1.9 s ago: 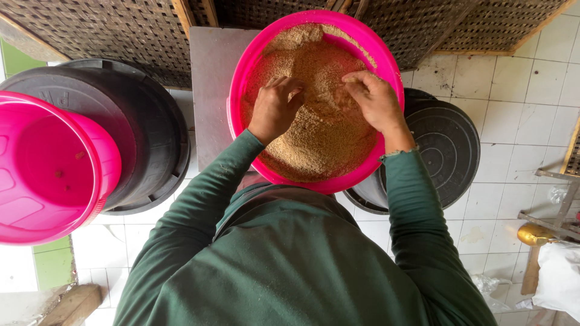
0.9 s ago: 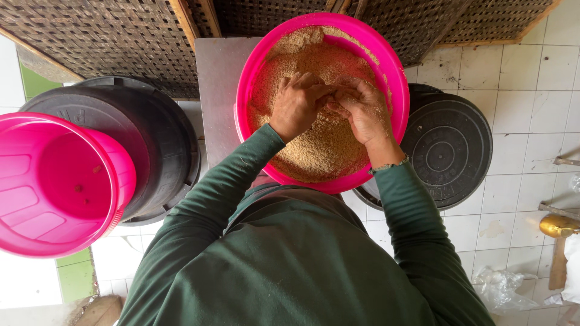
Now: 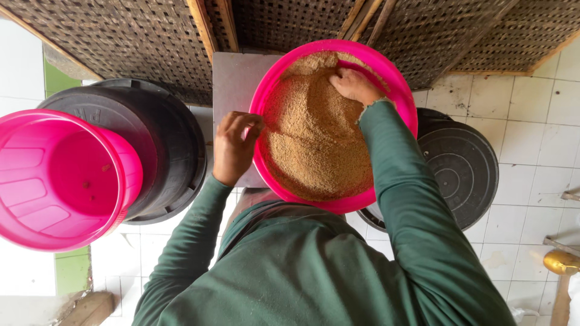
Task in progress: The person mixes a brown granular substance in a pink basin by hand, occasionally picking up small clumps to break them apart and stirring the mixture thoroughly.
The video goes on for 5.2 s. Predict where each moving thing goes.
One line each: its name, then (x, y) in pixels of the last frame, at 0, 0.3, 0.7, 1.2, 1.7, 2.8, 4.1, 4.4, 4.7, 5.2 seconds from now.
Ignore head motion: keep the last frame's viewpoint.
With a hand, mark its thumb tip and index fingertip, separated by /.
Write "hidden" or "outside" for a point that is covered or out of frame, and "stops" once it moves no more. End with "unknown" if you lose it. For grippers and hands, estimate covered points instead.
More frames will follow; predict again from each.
left hand: (260, 127)/(259, 121) (231, 126)/(228, 120) (178, 139)/(174, 134) (47, 193)/(44, 188) (75, 196)/(75, 193) (109, 151)/(97, 145) (311, 134)/(306, 114) (305, 132)/(297, 115) (295, 128)/(287, 112) (293, 115)/(267, 100)
right hand: (332, 78)/(341, 71) (333, 104)/(333, 89) (347, 117)/(350, 107) (366, 120)/(363, 110) (380, 121)/(376, 114) (360, 97)/(355, 106) (361, 144)/(359, 138) (340, 163)/(343, 155) (341, 157)/(341, 155) (368, 138)/(366, 134)

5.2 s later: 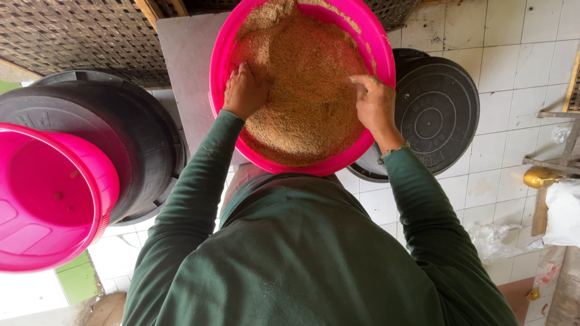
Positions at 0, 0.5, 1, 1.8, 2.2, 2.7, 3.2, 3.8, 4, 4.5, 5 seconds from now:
left hand: (272, 72)/(240, 60) (300, 65)/(262, 52) (290, 59)/(291, 46) (289, 71)/(287, 49) (304, 77)/(305, 64) (308, 74)/(310, 65) (301, 70)/(303, 58) (287, 70)/(288, 60) (287, 66)/(288, 60) (280, 71)/(281, 68) (273, 73)/(273, 69)
right hand: (357, 85)/(354, 81) (344, 70)/(341, 71) (310, 70)/(306, 43) (332, 89)/(331, 73) (321, 78)/(317, 69) (312, 78)/(317, 73) (332, 75)/(330, 66) (331, 73)/(327, 64) (323, 60)/(327, 48) (352, 49)/(349, 42) (343, 59)/(337, 69)

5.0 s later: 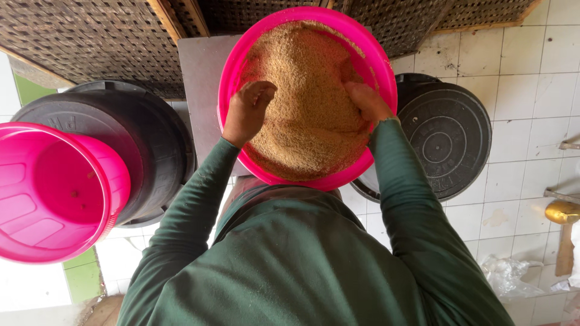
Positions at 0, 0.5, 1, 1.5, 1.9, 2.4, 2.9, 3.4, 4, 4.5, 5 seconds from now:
left hand: (273, 91)/(273, 87) (277, 90)/(279, 85) (305, 89)/(306, 80) (315, 89)/(316, 78) (302, 85)/(301, 79) (276, 92)/(274, 86) (287, 86)/(286, 79) (284, 88)/(286, 83) (301, 91)/(307, 88) (312, 92)/(317, 83) (296, 86)/(297, 84)
right hand: (344, 79)/(339, 88) (338, 98)/(347, 79) (329, 85)/(321, 80) (325, 82)/(319, 81) (348, 98)/(349, 91) (334, 69)/(337, 71) (335, 88)/(333, 69) (328, 96)/(326, 83) (324, 89)/(321, 83) (325, 90)/(323, 82) (353, 96)/(346, 85)

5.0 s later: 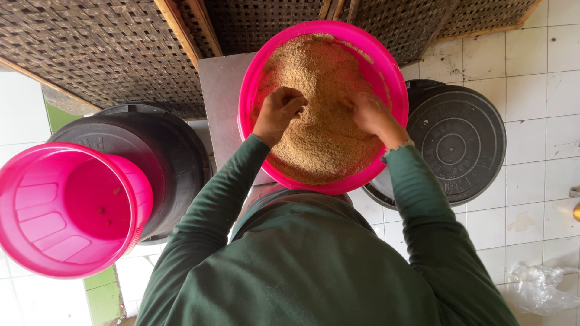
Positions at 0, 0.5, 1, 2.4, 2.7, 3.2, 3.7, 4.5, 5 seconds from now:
left hand: (302, 99)/(303, 98) (285, 109)/(287, 105) (285, 101)/(287, 99) (294, 100)/(297, 95) (310, 97)/(311, 92) (320, 101)/(319, 93) (302, 94)/(307, 95) (274, 93)/(283, 91) (296, 93)/(306, 84)
right hand: (357, 106)/(350, 97) (344, 77)/(341, 85) (324, 94)/(325, 87) (337, 90)/(334, 77) (335, 93)/(328, 85) (332, 97)/(326, 90) (348, 104)/(345, 93) (341, 94)/(344, 78) (352, 110)/(356, 102)

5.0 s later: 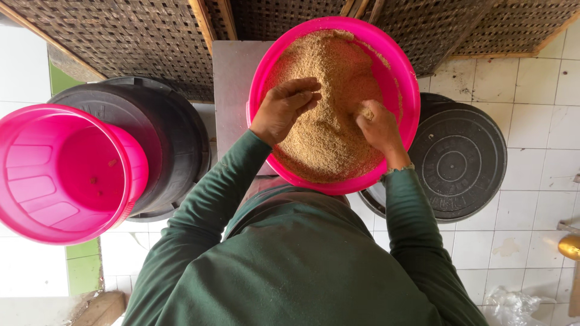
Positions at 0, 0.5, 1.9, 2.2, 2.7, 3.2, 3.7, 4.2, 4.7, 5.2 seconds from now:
brown granular mixture: (325, 108) (317, 118) (317, 118) (317, 118) (317, 118) (317, 118) (317, 118) (317, 118) (317, 118) (319, 112)
left hand: (304, 88)/(315, 80) (307, 72)/(339, 86) (361, 82)/(369, 97) (376, 95)/(359, 75) (352, 76)/(326, 70) (337, 66)/(335, 75) (336, 75)/(354, 85) (295, 80)/(297, 73) (69, 179)/(72, 173) (112, 147)/(90, 146)
right hand: (357, 114)/(362, 106) (331, 108)/(332, 95) (344, 105)/(351, 104) (363, 100)/(373, 101) (359, 101)/(365, 97) (364, 94)/(370, 88) (337, 99)/(335, 91) (368, 98)/(371, 93) (377, 124)/(376, 120) (373, 103)/(375, 102)

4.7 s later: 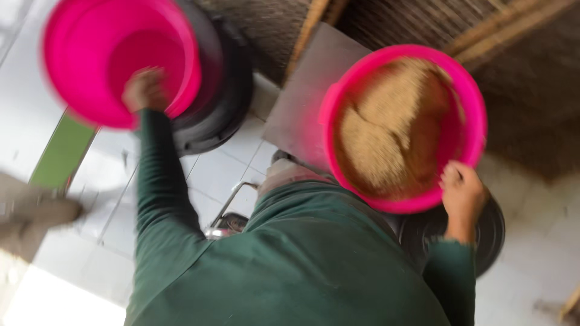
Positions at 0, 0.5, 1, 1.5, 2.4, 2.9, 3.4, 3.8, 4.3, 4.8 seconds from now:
pink basin of brown grain mixture: (405, 129) (405, 129) (438, 132) (435, 132) (428, 126) (431, 124) (430, 129) (433, 131) (433, 128) (428, 129)
brown granular mixture: (392, 128) (434, 123) (435, 127) (451, 126) (456, 113) (434, 118) (441, 121) (448, 124) (448, 122) (435, 122)
left hand: (144, 64)/(148, 61) (208, 57)/(187, 46) (358, 123)/(348, 90) (353, 121)/(349, 92) (358, 129)/(357, 101) (359, 132)/(360, 103) (360, 129)/(360, 104) (361, 128)/(362, 105) (363, 128)/(364, 102) (360, 132)/(363, 109)
right hand: (450, 167)/(450, 164) (448, 147)/(446, 148) (439, 125)/(443, 127) (441, 126)/(436, 130) (432, 157)/(430, 154) (447, 144)/(437, 148) (446, 135)/(436, 141) (416, 124)/(408, 125) (373, 132)/(391, 110) (432, 143)/(438, 139)

